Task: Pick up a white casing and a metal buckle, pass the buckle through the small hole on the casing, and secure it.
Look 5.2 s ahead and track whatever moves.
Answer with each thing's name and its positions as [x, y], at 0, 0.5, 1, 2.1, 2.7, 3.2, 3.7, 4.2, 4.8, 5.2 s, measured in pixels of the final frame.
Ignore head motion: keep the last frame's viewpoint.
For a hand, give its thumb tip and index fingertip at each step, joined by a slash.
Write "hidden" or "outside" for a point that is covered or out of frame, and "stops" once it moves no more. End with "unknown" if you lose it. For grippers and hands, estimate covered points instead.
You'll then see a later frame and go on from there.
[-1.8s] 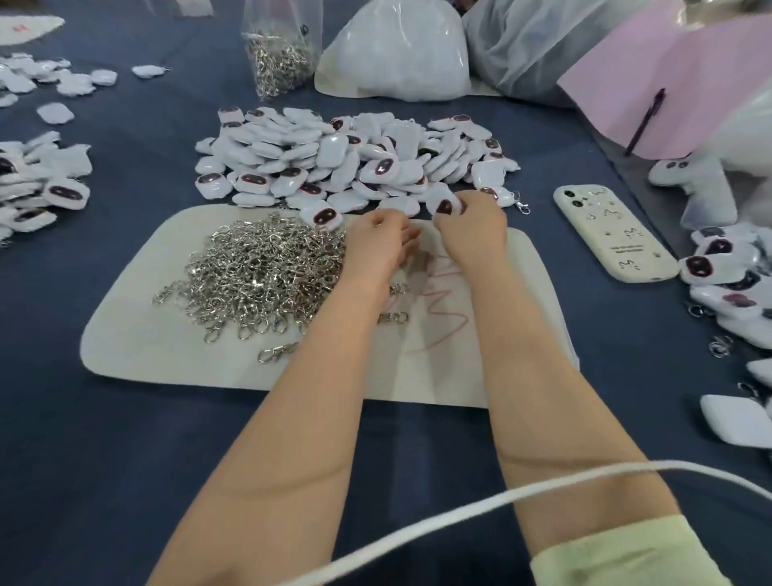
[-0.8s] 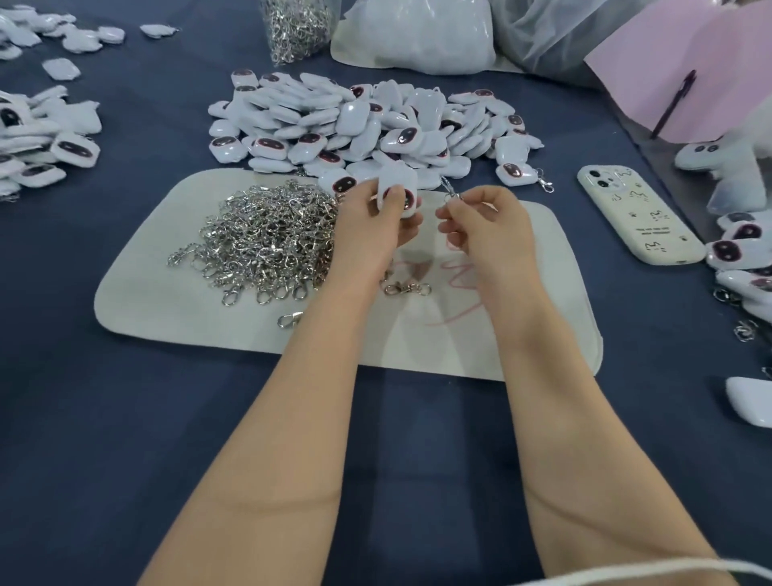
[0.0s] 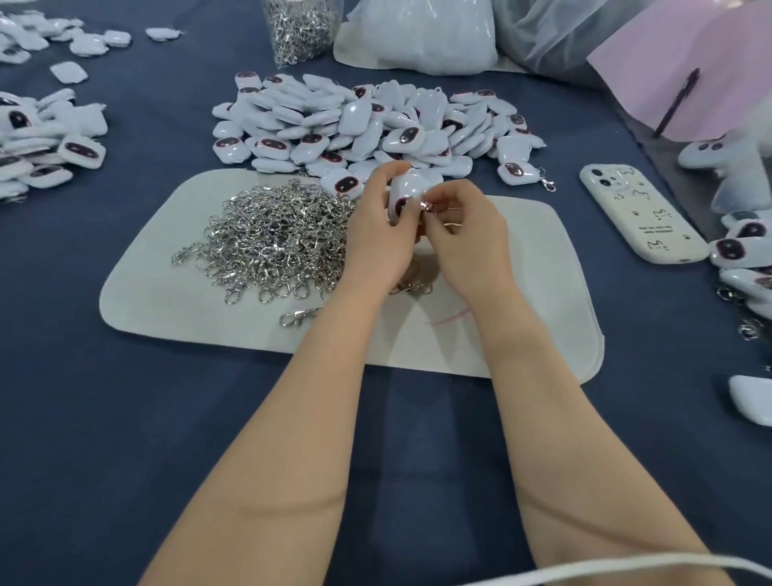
white casing with dark red oval: [408, 193] [396, 206] [400, 208] [403, 213] [396, 212] [390, 210] [393, 211] stops
silver metal buckle: [427, 207] [460, 183] [455, 189] [437, 196] [424, 206] [424, 201] [423, 199] [427, 197] [428, 200] [437, 202]
left hand: [415, 199]/[412, 165] [422, 204]/[422, 188] [423, 198]/[430, 202] [427, 200]/[432, 201] [415, 198]/[421, 204] [409, 192]/[413, 198] [411, 202]/[420, 201] [414, 200]/[421, 201] [416, 204]/[424, 203] [432, 204]/[422, 193]
right hand: [431, 217]/[424, 199] [447, 197]/[459, 175] [441, 197]/[457, 194] [443, 203]/[436, 198] [428, 210]/[416, 199] [426, 205]/[422, 196] [425, 204]/[428, 203] [430, 202]/[434, 201] [428, 210]/[431, 203] [443, 206]/[443, 202]

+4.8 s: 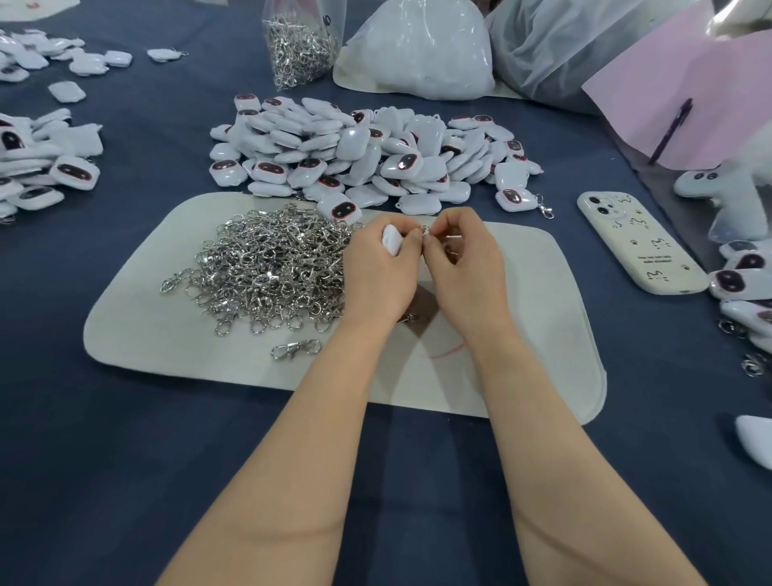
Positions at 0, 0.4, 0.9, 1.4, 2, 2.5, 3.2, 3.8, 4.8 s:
white casing with dark red oval: [392, 239] [395, 237] [397, 246] [410, 250] [413, 240] [409, 241] [406, 243] [406, 245] [399, 238]
silver metal buckle: [426, 231] [435, 233] [448, 228] [451, 228] [449, 228] [436, 234] [432, 239] [427, 237] [432, 234]
left hand: [414, 232]/[422, 232] [430, 233]/[420, 222] [439, 228]/[408, 225] [418, 236]/[416, 234] [420, 230]/[418, 216] [418, 229]/[426, 218] [418, 239]/[424, 226] [416, 233]/[421, 239] [400, 231]/[409, 211]
right hand: [426, 238]/[429, 233] [440, 236]/[441, 233] [453, 231]/[457, 225] [457, 228]/[460, 223] [456, 227]/[458, 223] [440, 236]/[438, 231] [437, 240]/[435, 237] [428, 235]/[431, 232] [437, 236]/[437, 234]

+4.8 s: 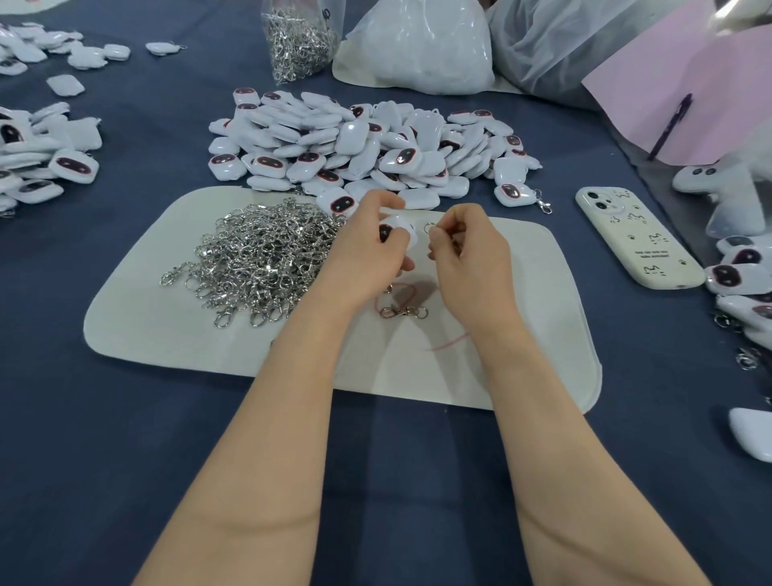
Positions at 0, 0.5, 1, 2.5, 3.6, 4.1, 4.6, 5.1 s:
white casing with dark red oval: [397, 232] [399, 234] [395, 234] [398, 210] [399, 212] [411, 212] [407, 221] [420, 227]
silver metal buckle: [431, 228] [427, 229] [423, 233] [432, 236] [431, 228] [435, 226] [441, 234] [450, 221]
left hand: [398, 225]/[408, 205] [406, 232]/[406, 211] [401, 233]/[400, 212] [407, 211]/[400, 197] [410, 213]/[417, 191] [408, 211]/[408, 218] [410, 214]/[411, 204] [401, 215]/[415, 200]
right hand: [436, 230]/[436, 228] [434, 234]/[434, 233] [431, 237]/[429, 236] [433, 229]/[420, 222] [442, 226]/[432, 229] [440, 205]/[441, 201] [448, 219]/[439, 221] [460, 211]/[446, 200]

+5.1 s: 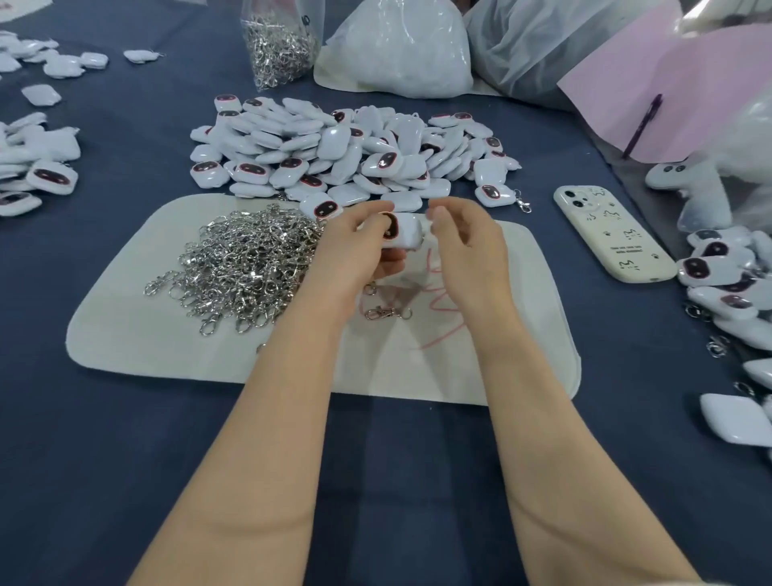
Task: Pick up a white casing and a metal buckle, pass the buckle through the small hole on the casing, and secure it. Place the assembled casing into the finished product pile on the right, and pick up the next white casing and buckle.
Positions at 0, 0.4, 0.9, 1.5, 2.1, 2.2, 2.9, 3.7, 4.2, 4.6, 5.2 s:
white casing with dark red oval: [399, 230] [662, 252] outside [692, 335] stops
silver metal buckle: [428, 224] [561, 266] [765, 331] [719, 377] stops
white casing with dark red oval: [321, 208] [321, 208] [321, 208] [321, 208] [345, 205] [365, 186] [313, 201] [365, 232] [361, 227] [362, 216] [354, 213]
silver metal buckle: hidden hidden hidden hidden hidden hidden [363, 272] [404, 219] [399, 227] [394, 241] [389, 241]
left hand: [382, 219]/[395, 203] [623, 241]/[613, 223] [704, 290]/[728, 298] [304, 194]/[311, 178] [303, 193]/[307, 181] [333, 193]/[344, 195] [315, 202]/[320, 199] [391, 233]/[407, 231] [387, 220]/[394, 228] [389, 219]/[388, 220] [381, 216]/[385, 220]
right hand: [439, 213]/[425, 203] [655, 238]/[651, 242] [739, 305]/[737, 276] [344, 236]/[346, 218] [352, 205]/[338, 187] [371, 196]/[378, 175] [361, 271]/[359, 265] [416, 221]/[408, 209] [415, 228]/[400, 213] [402, 224]/[397, 219] [394, 234]/[391, 226]

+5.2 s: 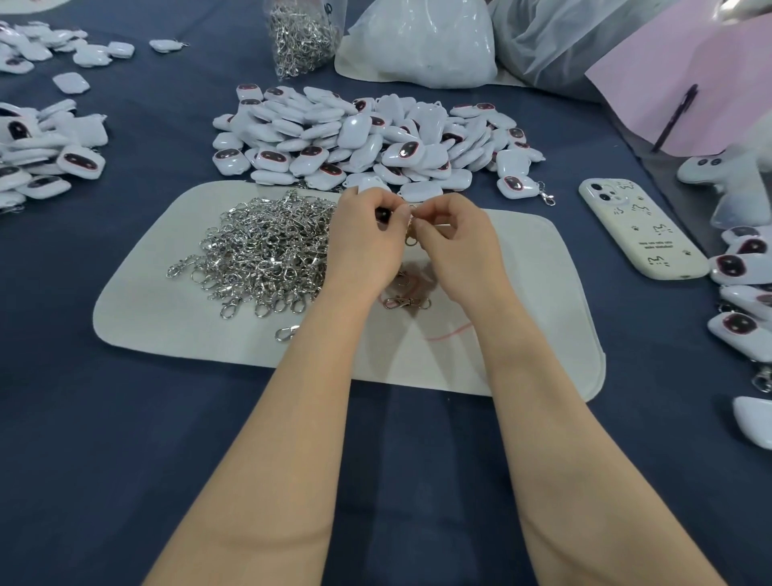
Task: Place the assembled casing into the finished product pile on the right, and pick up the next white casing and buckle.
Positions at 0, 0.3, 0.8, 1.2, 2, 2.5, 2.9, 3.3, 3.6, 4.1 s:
white casing with dark red oval: [378, 201] [380, 201] [383, 201] [380, 197] [382, 200] [383, 197] [382, 198] [398, 208] [413, 221] [403, 221]
silver metal buckle: [411, 230] [416, 224] [419, 222] [415, 210] [414, 222] [415, 216] [416, 221] [425, 229] [436, 220] [427, 228]
left hand: [404, 203]/[408, 208] [407, 207]/[406, 212] [413, 203]/[409, 205] [405, 204]/[406, 205] [402, 205]/[403, 207] [403, 209]/[402, 210] [401, 208]/[400, 210] [415, 204]/[416, 179] [427, 219]/[417, 198] [413, 222]/[413, 198]
right hand: [417, 222]/[415, 214] [423, 216]/[419, 208] [431, 210]/[421, 208] [421, 214]/[416, 213] [422, 218]/[423, 213] [423, 217]/[424, 214] [419, 225]/[421, 218] [437, 220]/[438, 216] [443, 219]/[439, 216] [437, 221]/[437, 217]

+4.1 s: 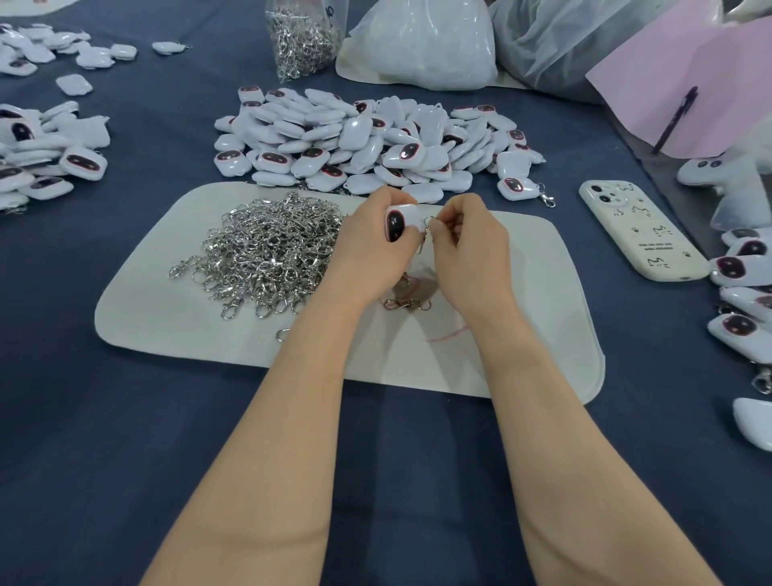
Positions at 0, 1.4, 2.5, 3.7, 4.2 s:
white casing with dark red oval: [403, 222] [403, 214] [391, 214] [388, 209] [394, 217]
silver metal buckle: [427, 230] [427, 213] [433, 222] [436, 218] [419, 204]
left hand: [413, 223]/[413, 199] [406, 207]/[410, 199] [398, 209]/[399, 202] [400, 202]/[401, 193] [397, 205]/[397, 208]
right hand: [437, 222]/[437, 218] [415, 216]/[421, 208] [422, 217]/[415, 210] [428, 214]/[419, 211] [421, 210]/[417, 196]

